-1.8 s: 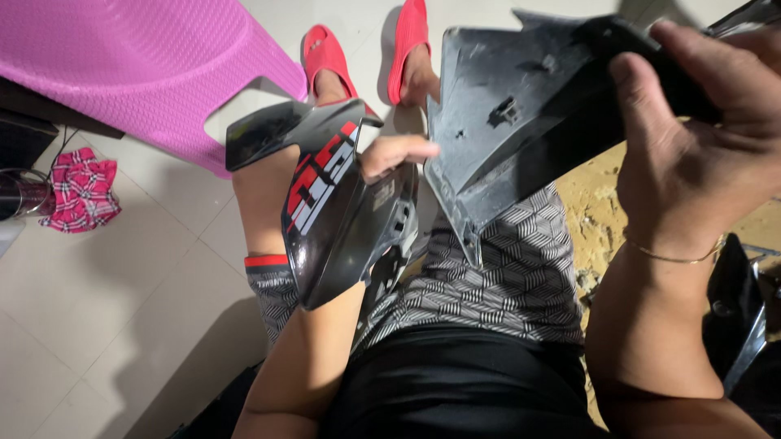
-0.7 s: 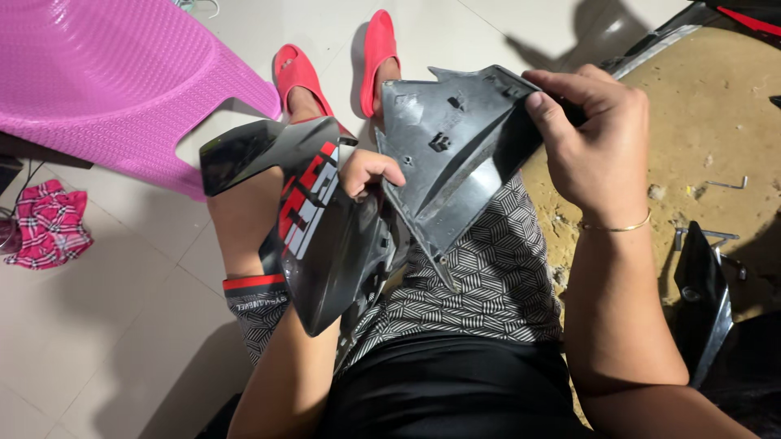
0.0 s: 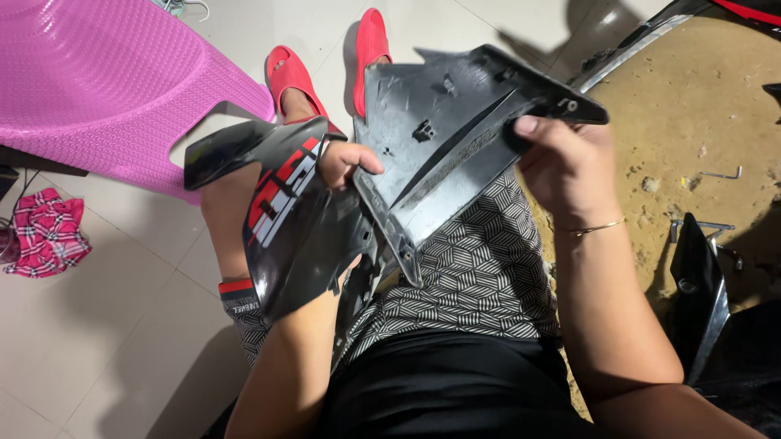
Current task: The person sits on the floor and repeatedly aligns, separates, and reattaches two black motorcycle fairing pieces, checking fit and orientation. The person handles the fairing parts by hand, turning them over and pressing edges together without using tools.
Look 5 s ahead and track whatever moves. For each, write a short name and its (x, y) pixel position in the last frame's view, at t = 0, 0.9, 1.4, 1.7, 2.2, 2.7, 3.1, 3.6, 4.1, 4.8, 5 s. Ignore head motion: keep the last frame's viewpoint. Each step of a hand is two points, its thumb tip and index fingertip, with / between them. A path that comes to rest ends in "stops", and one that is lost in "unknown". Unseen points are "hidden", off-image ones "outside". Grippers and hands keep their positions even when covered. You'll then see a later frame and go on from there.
black fairing cowl with red and white decals: (305, 219) (281, 200) (286, 171) (303, 177) (312, 181) (297, 178) (337, 171) (358, 135) (374, 159) (382, 161) (384, 168)
black triangular fairing panel: (451, 140) (466, 127) (524, 125) (532, 133) (517, 165) (364, 189) (396, 199) (415, 148) (417, 139) (454, 135) (450, 144)
left hand: (372, 171)/(374, 160) (341, 155)/(344, 103) (156, 175)/(209, 41) (185, 174)/(270, 57) (188, 181)/(283, 51) (332, 120)/(358, 74) (338, 122)/(366, 92) (329, 62)/(381, 84) (365, 126)/(354, 121) (380, 155)/(367, 158) (377, 177)/(370, 178)
right hand: (527, 122)/(529, 109) (490, 126)/(477, 103) (544, 132)/(523, 118) (557, 142)/(546, 109) (551, 153)/(552, 158) (384, 231)/(382, 154) (409, 192)/(395, 136) (427, 120)/(416, 131) (425, 117)/(412, 126) (468, 105)/(453, 122) (466, 108)/(450, 123)

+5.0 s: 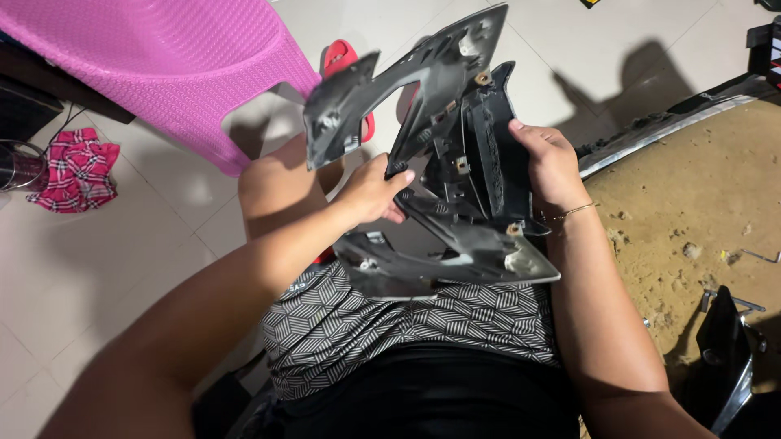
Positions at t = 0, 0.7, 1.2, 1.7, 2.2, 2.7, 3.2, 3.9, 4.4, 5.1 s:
black fairing cowl with red and white decals: (421, 165) (395, 184) (400, 178) (403, 177) (397, 174) (398, 172) (397, 172) (395, 172) (394, 175) (396, 181)
black triangular fairing panel: (493, 152) (459, 176) (459, 169) (456, 178) (465, 170) (457, 171) (453, 170) (450, 171) (449, 167) (453, 172)
left hand: (413, 172)/(404, 172) (371, 183)/(372, 207) (371, 186)/(373, 212) (373, 184)/(374, 211) (365, 183)/(370, 213) (368, 181)/(370, 211) (372, 181)/(369, 208) (380, 173)/(382, 176) (382, 170)/(378, 168) (383, 173)/(376, 174)
right hand: (517, 120)/(497, 133) (476, 140)/(459, 155) (485, 133)/(464, 146) (479, 139)/(460, 151) (489, 132)/(474, 135) (485, 134)/(464, 145) (483, 134)/(466, 147) (464, 149)/(454, 160) stops

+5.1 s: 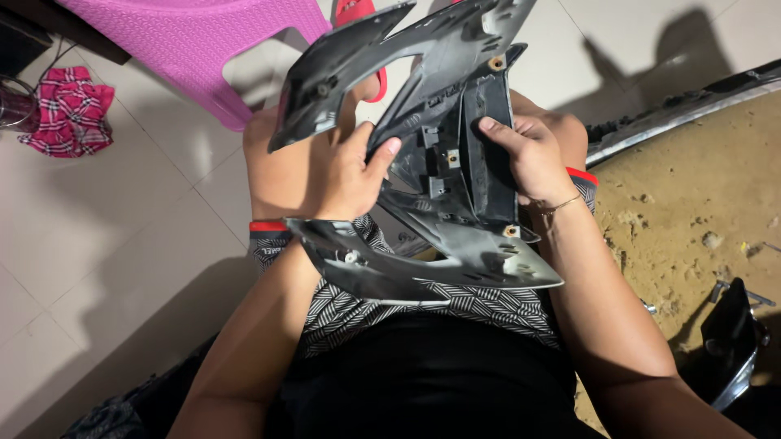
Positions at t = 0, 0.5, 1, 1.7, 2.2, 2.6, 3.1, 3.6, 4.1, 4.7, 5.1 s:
black fairing cowl with red and white decals: (409, 152) (397, 165) (382, 154) (383, 156) (390, 154) (387, 151) (386, 143) (422, 111) (431, 93) (427, 105) (434, 100)
black triangular fairing panel: (470, 146) (470, 148) (455, 126) (453, 129) (458, 129) (455, 126) (458, 114) (502, 78) (518, 76) (504, 92) (514, 85)
left hand: (396, 143)/(388, 144) (390, 134)/(375, 137) (371, 126)/(362, 137) (371, 126)/(363, 135) (376, 126)/(365, 133) (372, 125)/(362, 133) (372, 120)/(363, 128) (396, 178)/(404, 150) (431, 154)/(409, 133) (430, 162)/(409, 144) (430, 161)/(417, 142)
right hand: (486, 123)/(471, 131) (488, 117)/(470, 126) (470, 144)/(454, 148) (467, 147)/(457, 141) (469, 148)/(457, 143) (469, 146)/(458, 142) (474, 141)/(460, 133) (500, 105)/(496, 97) (500, 108)/(502, 101) (488, 120)/(486, 118) (497, 119)/(494, 111)

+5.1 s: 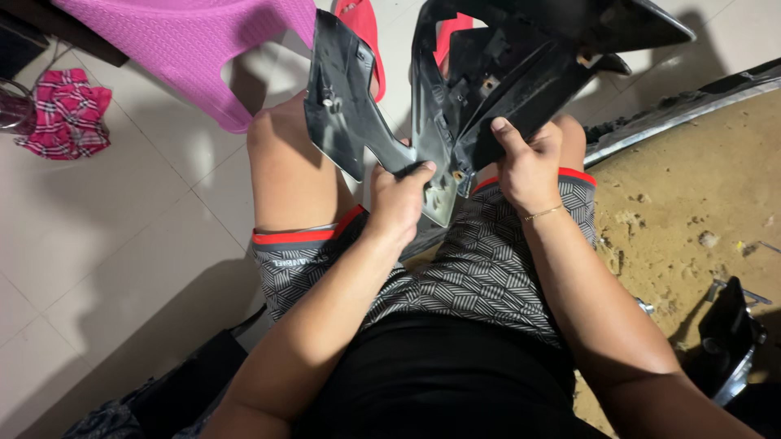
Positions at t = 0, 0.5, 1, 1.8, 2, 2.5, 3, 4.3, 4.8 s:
black fairing cowl with red and white decals: (433, 104) (428, 103) (424, 106) (353, 100) (356, 99) (354, 97) (315, 75) (375, 77) (382, 86)
black triangular fairing panel: (512, 90) (506, 88) (505, 95) (517, 88) (517, 92) (519, 91) (526, 89) (496, 126) (488, 135)
left hand: (429, 164)/(416, 145) (421, 167)/(410, 146) (414, 169)/(406, 148) (367, 151)/(364, 133) (369, 154)/(363, 133) (372, 154)/(361, 131) (397, 145)/(409, 135) (392, 156)/(389, 177) (392, 163)/(399, 172)
right hand: (495, 123)/(492, 115) (486, 121)/(482, 120) (495, 124)/(490, 122) (516, 112)/(500, 101) (512, 112)/(502, 97) (515, 113)/(509, 94) (521, 110)/(511, 97) (505, 140)/(507, 134) (509, 144)/(514, 134)

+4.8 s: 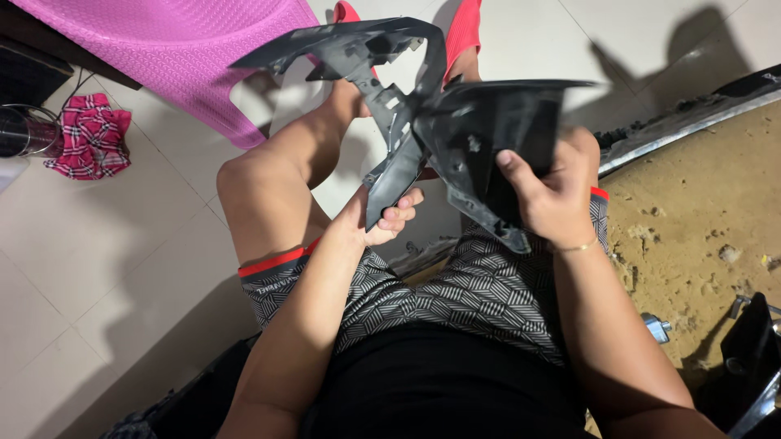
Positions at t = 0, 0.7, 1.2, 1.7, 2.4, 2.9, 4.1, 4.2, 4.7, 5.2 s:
black fairing cowl with red and white decals: (384, 95) (393, 81) (443, 60) outside outside outside outside stops
black triangular fairing panel: (491, 144) (608, 91) (559, 101) (696, 198) outside outside (582, 70) (573, 49) (540, 39) (425, 30)
left hand: (397, 171)/(404, 180) (344, 143)/(330, 116) (395, 140)/(353, 80) (549, 136)/(584, 23) outside (711, 283)/(742, 270) (532, 51)/(533, 44) (515, 49)/(518, 38) (482, 39)/(483, 20) (381, 52)/(368, 17)
right hand: (512, 152)/(518, 142) (594, 115)/(588, 108) (561, 124)/(562, 114) (694, 220)/(693, 196) outside outside (599, 178)/(653, 134) (510, 186)/(576, 110) (518, 160)/(551, 102) (427, 140)/(426, 89)

